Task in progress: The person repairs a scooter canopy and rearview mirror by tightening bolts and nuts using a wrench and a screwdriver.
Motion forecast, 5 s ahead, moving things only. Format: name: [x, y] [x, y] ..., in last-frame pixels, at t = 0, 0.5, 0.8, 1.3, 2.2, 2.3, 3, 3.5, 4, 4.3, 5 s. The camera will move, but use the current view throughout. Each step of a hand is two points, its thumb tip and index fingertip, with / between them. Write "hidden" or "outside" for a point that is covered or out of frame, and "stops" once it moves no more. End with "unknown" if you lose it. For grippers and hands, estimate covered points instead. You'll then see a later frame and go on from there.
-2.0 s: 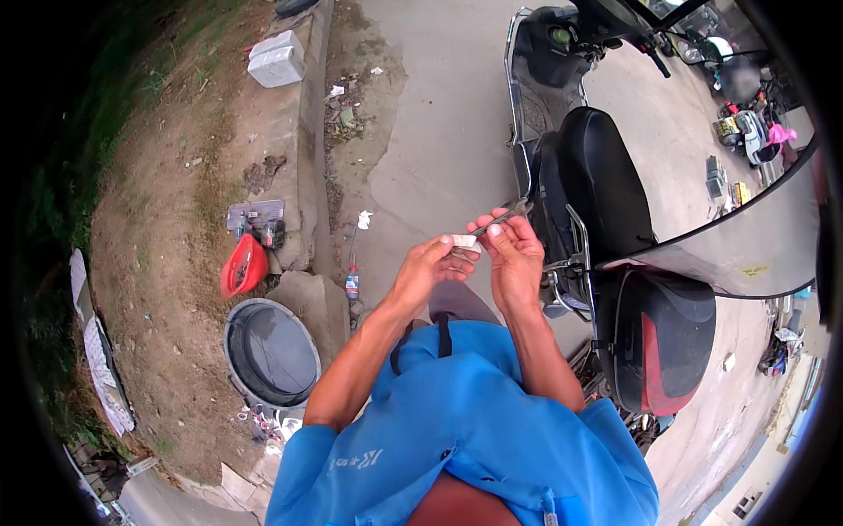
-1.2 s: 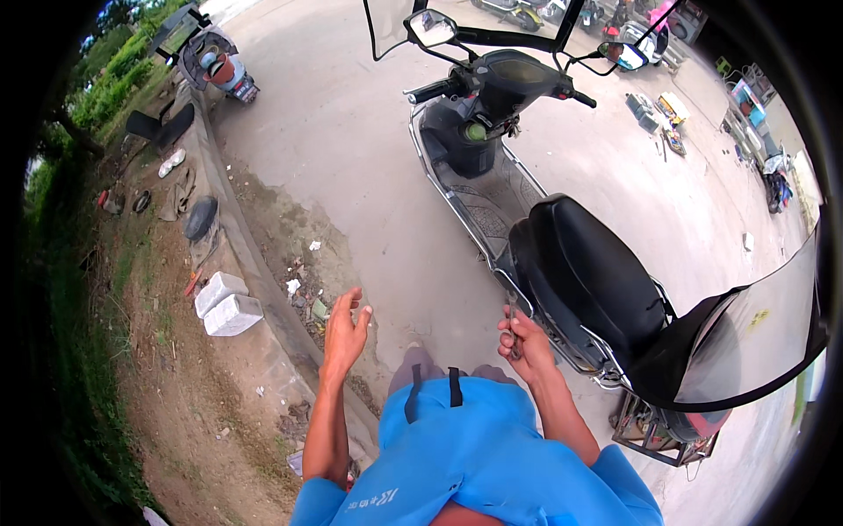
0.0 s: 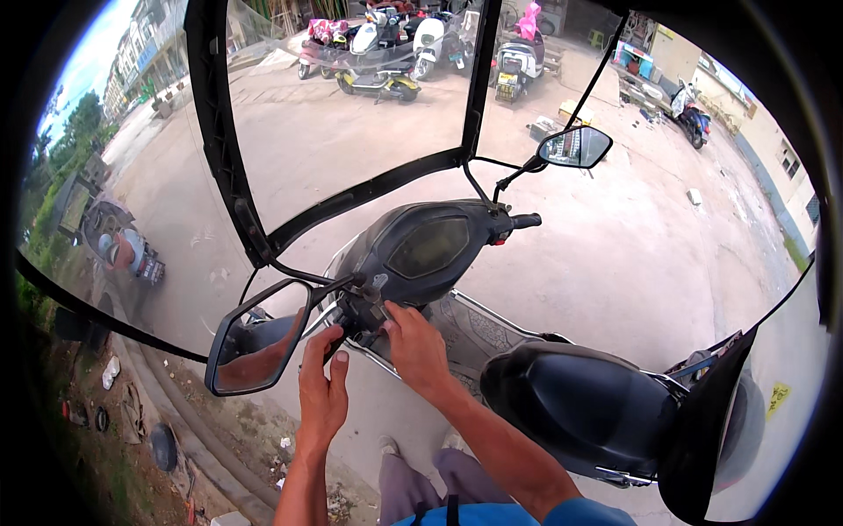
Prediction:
metal combination wrench: [387, 316] [383, 304] [377, 309] hidden hidden hidden [446, 265] [431, 448] outside outside outside
black rearview mirror on stalk: [259, 338] [262, 329] [259, 331] [261, 316] [355, 314] [334, 344] [477, 212] [433, 152] [392, 138] [372, 143] [372, 152]
left hand: [341, 353]/[338, 333] [354, 273]/[361, 248] [354, 275]/[370, 268] [352, 262]/[363, 265] [383, 271]/[388, 272] [364, 285]/[383, 268] [388, 256]/[385, 251] [422, 223]/[404, 193] [394, 170]/[403, 178] [375, 179]/[379, 192] [379, 232]/[380, 260]
right hand: [392, 323]/[392, 306] [388, 316]/[395, 297] [378, 322]/[385, 303] [361, 311]/[371, 291] [420, 264]/[416, 258] [405, 243]/[401, 238] [450, 286]/[454, 282] outside outside outside outside

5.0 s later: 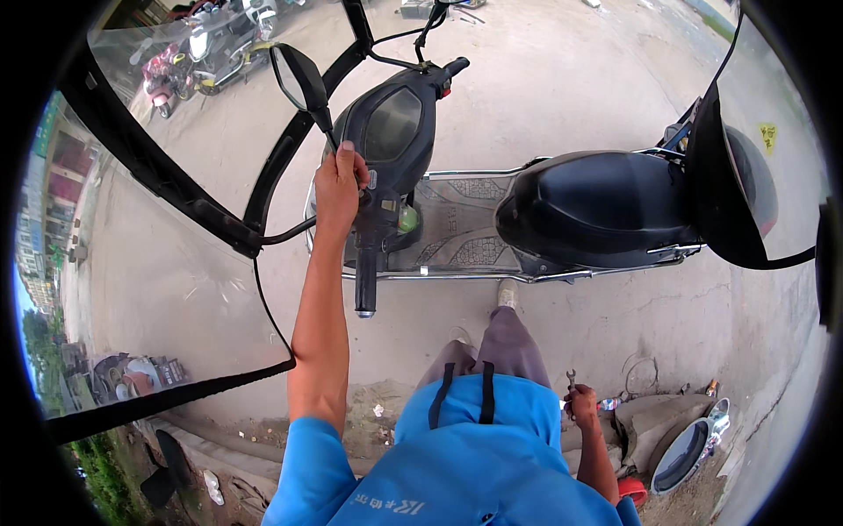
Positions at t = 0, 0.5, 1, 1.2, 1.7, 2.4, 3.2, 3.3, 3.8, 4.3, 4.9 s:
metal combination wrench: [573, 392] [486, 151] [418, 100] [425, 90] [444, 88] [449, 87] [439, 83] [440, 83] [436, 83] [444, 79] [492, 80]
black rearview mirror on stalk: [300, 79] [296, 87] [293, 90] [289, 96] [292, 94] [297, 98] [303, 72] stops
left hand: [347, 142]/[361, 168] [340, 155]/[352, 186] [342, 167]/[351, 196] [343, 174]/[353, 197] [349, 180]/[354, 201] [352, 186]/[355, 200] [360, 169]/[334, 166] [402, 135]/[372, 115] [417, 39]/[418, 57] [423, 40]/[423, 53] [415, 37]/[411, 55]
right hand: [572, 388]/[567, 388] [489, 150]/[475, 148] [417, 92]/[414, 94] [423, 94]/[417, 92] [445, 87]/[436, 86] [448, 86]/[437, 90] [447, 90]/[449, 87] [450, 91]/[452, 86] [451, 91]/[448, 86] [446, 78]/[445, 72] [492, 83]/[502, 95]

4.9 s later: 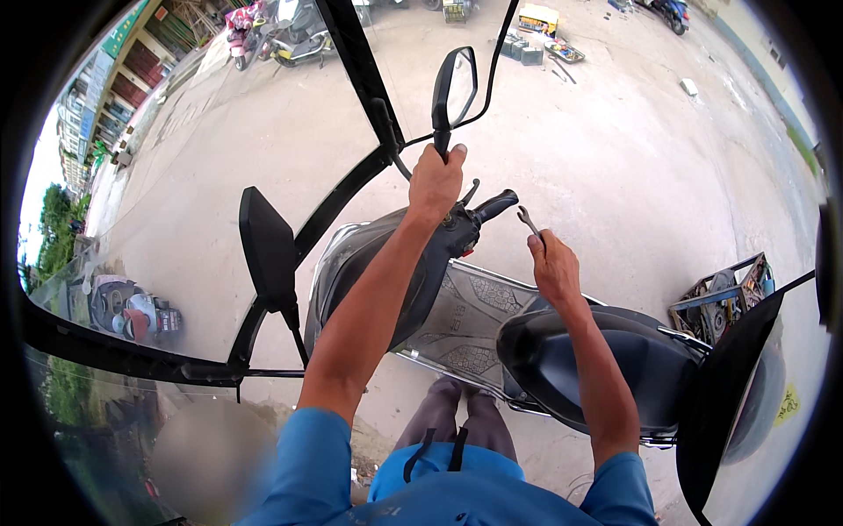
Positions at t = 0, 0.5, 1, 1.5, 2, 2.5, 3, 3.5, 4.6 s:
metal combination wrench: [535, 230] [509, 307] [433, 263] [448, 250] [486, 247] [525, 366] [500, 343] [481, 381] [488, 389]
black rearview mirror on stalk: [454, 88] [529, 117] [536, 120] [530, 120] stops
left hand: [459, 149]/[449, 172] [491, 177]/[466, 187] [495, 174]/[469, 191] [487, 178]/[468, 193] [492, 173]/[472, 189] [446, 345]/[433, 323] [276, 360]/[290, 351] [288, 363]/[300, 359] [278, 363]/[287, 359]
right hand: [532, 238]/[540, 250] [503, 316]/[497, 323] [426, 253]/[423, 266] [439, 246]/[432, 255] [494, 252]/[490, 267] [518, 371]/[514, 377] [492, 349]/[493, 358] [471, 385]/[475, 392] [482, 396]/[481, 399]

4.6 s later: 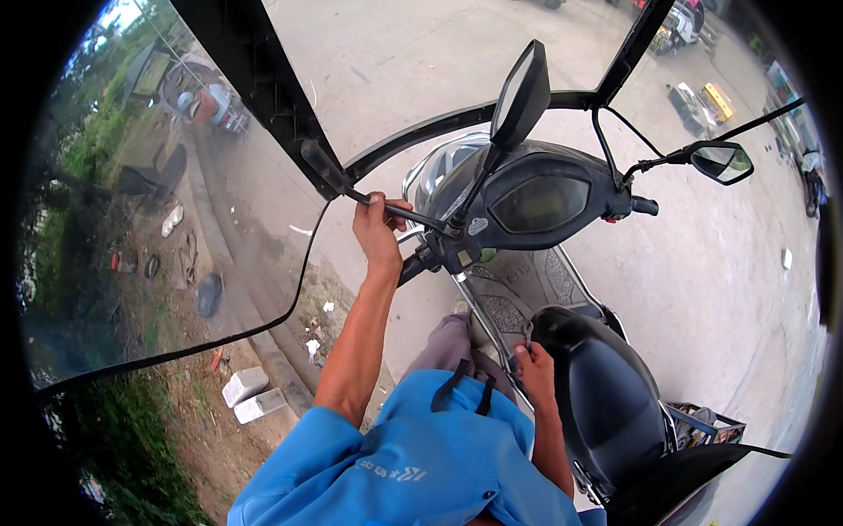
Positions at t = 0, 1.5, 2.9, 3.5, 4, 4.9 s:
metal combination wrench: [528, 345] [528, 346] [424, 256] [472, 261] [464, 272] [584, 387]
left hand: [374, 194]/[384, 197] [375, 186]/[383, 191] [377, 186]/[388, 193] [378, 189]/[392, 194] [363, 187]/[374, 178] [359, 183]/[366, 178]
right hand: [520, 347]/[515, 349] [526, 351]/[519, 346] [431, 241]/[423, 243] [462, 253]/[453, 256] [458, 267]/[449, 267] [577, 389]/[576, 383]

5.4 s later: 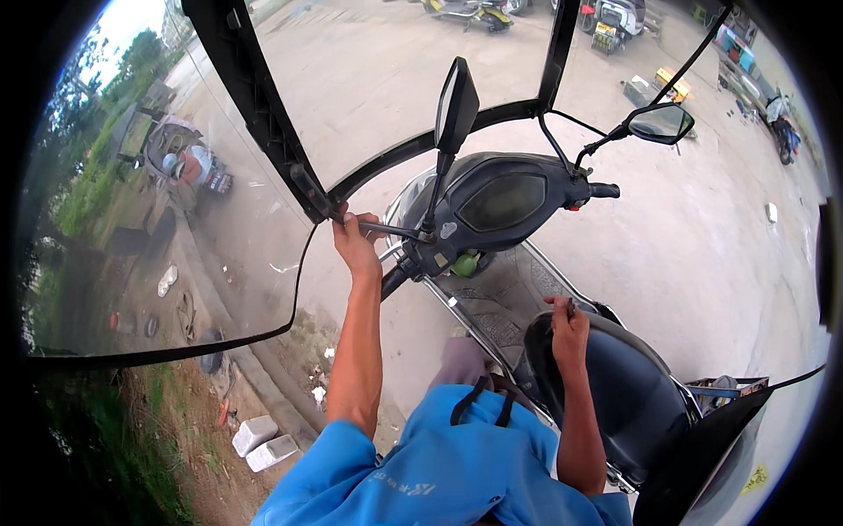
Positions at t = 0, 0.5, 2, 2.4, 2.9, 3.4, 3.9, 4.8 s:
metal combination wrench: [570, 313] [476, 136] [469, 133] [447, 135] [422, 146] [424, 141] [430, 148] [423, 187]
black rearview mirror on stalk: [457, 105] [454, 99] [426, 97] [403, 104] [373, 114] [377, 108] [381, 115] [370, 117]
right hand: [560, 299]/[548, 305] [435, 135]/[473, 130] [450, 144]/[454, 137] [433, 148]/[441, 141] [404, 156]/[410, 149] [403, 154]/[388, 141] [406, 155]/[400, 139] [392, 191]/[385, 174]

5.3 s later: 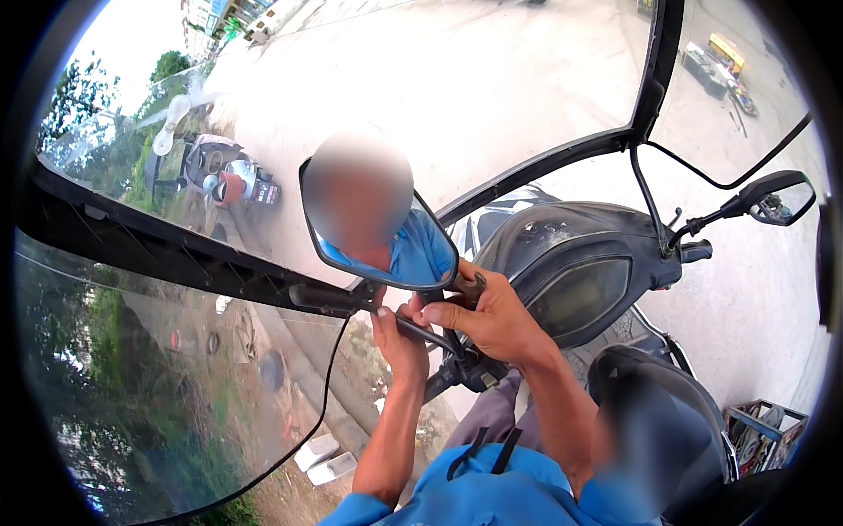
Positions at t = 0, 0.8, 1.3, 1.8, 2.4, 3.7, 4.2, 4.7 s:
metal combination wrench: [472, 296] [440, 291] [426, 228] [386, 232] [394, 211] hidden hidden hidden
black rearview mirror on stalk: [378, 224] [355, 259] [361, 243] [347, 241] [350, 221] [361, 226] [352, 224] [353, 220]
left hand: [381, 306]/[386, 284] [390, 300]/[394, 280] [403, 286]/[405, 267] [401, 286]/[405, 268] [386, 275]/[407, 273] [439, 266]/[438, 243] [386, 256]/[386, 243] [389, 260]/[379, 235]
right hand: [426, 313]/[419, 284] [417, 330]/[401, 305] [385, 291]/[380, 211] [371, 299]/[357, 189] [373, 283]/[371, 173] [473, 344]/[480, 328] stops

